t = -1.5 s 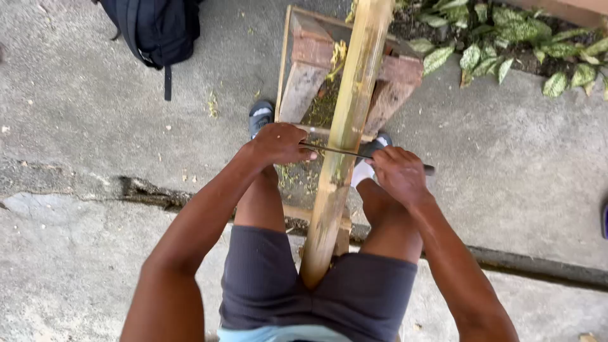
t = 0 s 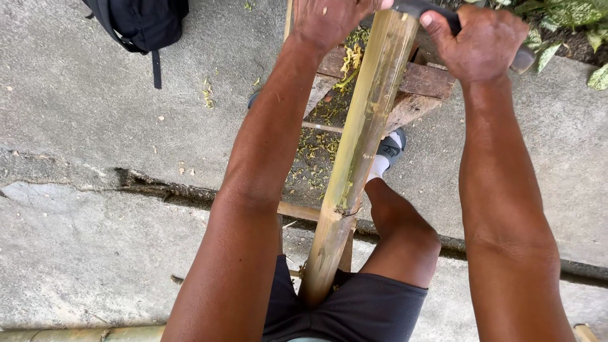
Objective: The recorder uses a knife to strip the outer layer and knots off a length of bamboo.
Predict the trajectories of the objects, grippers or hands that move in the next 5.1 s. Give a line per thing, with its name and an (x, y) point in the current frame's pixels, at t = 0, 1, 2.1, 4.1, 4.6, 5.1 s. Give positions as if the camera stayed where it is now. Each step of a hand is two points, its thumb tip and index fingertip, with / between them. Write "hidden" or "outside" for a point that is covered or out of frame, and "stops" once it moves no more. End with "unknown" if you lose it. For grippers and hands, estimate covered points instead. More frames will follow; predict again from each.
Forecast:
long knife with dark blade and handle: (439, 16) (418, 48) (375, 131) outside outside (404, 38)
right hand: (435, 33)/(459, 30) (414, 61)/(442, 72) (380, 138)/(408, 147) outside/(436, 7) outside/(427, 15) (384, 42)/(409, 58)

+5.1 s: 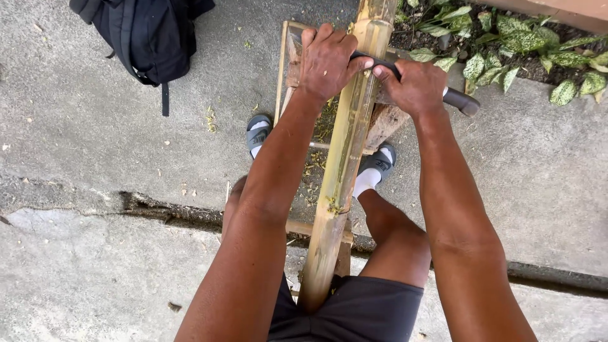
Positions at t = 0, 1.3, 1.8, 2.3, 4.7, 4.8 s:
long knife with dark blade and handle: (388, 67) (377, 149) (368, 175) (365, 189) (399, 46) (398, 47)
left hand: (371, 66)/(351, 54) (364, 151)/(345, 142) (356, 177)/(337, 169) (353, 191)/(333, 181) unknown
right hand: (371, 72)/(393, 84) (364, 152)/(384, 159) (356, 175)/(375, 181) (354, 188)/(372, 191) (386, 53)/(399, 48) (387, 57)/(402, 57)

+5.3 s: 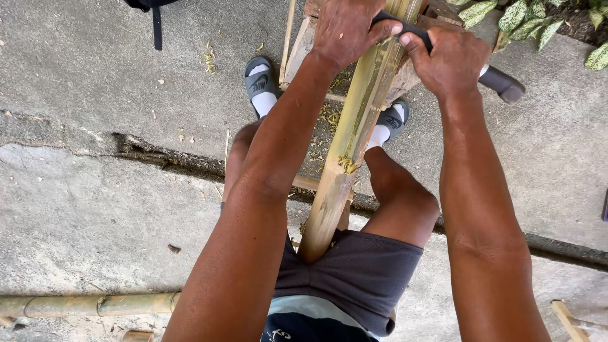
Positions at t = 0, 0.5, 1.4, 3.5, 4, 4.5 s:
long knife with dark blade and handle: (418, 34) (401, 67) (368, 124) hidden hidden (415, 6)
left hand: (403, 29)/(382, 7) (385, 63)/(363, 48) (355, 123)/(333, 109) unknown
right hand: (403, 44)/(428, 57) (386, 72)/(410, 84) (356, 123)/(382, 133) unknown

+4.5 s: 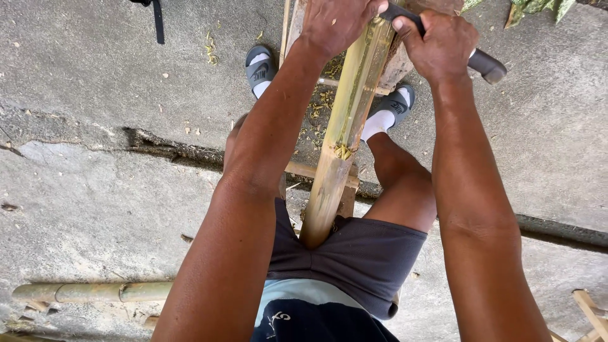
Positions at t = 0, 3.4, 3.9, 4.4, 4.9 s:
long knife with dark blade and handle: (407, 18) (422, 11) (399, 65) (381, 102) (376, 120)
left hand: (384, 4)/outside (385, 8)/outside (364, 64)/(350, 47) (350, 101)/(337, 89) (345, 119)/(330, 108)
right hand: (394, 26)/(418, 44) (409, 20)/(436, 29) (383, 70)/(412, 78) (368, 105)/(396, 117) (364, 121)/(391, 130)

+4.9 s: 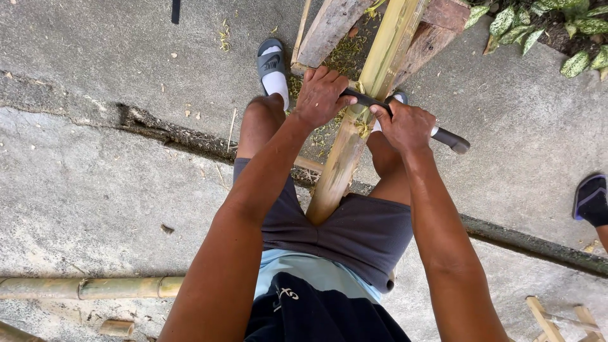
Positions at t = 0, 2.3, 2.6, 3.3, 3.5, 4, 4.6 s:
long knife with dark blade and handle: (382, 107) hidden outside (410, 51) (400, 63) (385, 97) (385, 100)

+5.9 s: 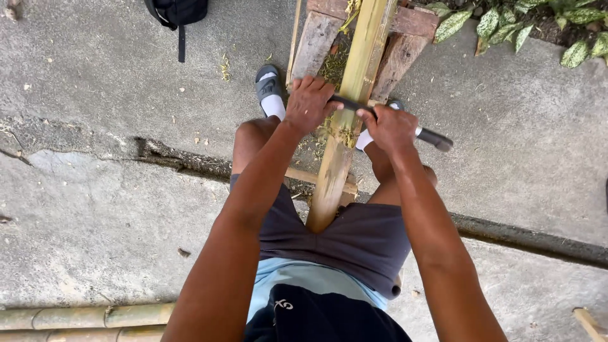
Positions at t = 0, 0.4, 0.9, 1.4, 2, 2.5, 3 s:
long knife with dark blade and handle: (371, 113) (379, 109) (389, 80) (387, 113) (393, 87) outside outside
left hand: (343, 110)/(330, 99) (347, 103)/(330, 95) (365, 76)/(346, 65) (362, 109)/(344, 98) (364, 84)/(348, 72) unknown
right hand: (358, 117)/(375, 128) (361, 112)/(379, 121) (376, 83)/(393, 97) (373, 114)/(388, 125) (378, 89)/(397, 101) outside outside

